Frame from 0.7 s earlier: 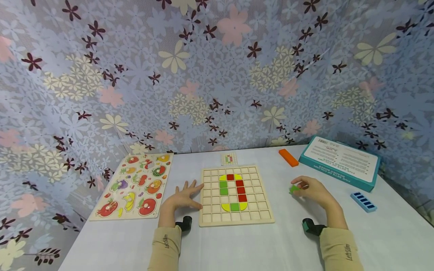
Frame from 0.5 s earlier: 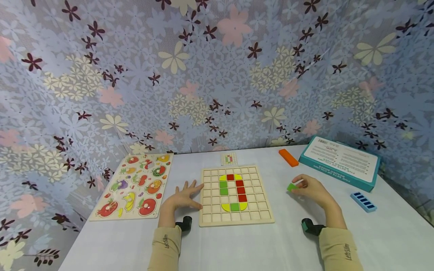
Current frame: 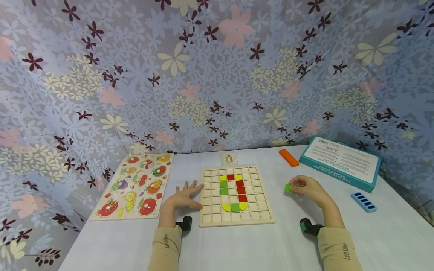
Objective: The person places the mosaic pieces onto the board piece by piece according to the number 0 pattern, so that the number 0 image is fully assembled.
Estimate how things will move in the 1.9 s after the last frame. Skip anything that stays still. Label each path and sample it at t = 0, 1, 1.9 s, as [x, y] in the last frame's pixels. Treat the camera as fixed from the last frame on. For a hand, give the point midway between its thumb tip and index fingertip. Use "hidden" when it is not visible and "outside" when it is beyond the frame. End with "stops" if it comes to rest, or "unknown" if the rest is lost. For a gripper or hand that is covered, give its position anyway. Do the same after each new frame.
green square mosaic tile: [288, 188] [265, 185] [242, 188]
right hand: [292, 186] [270, 182] [247, 184]

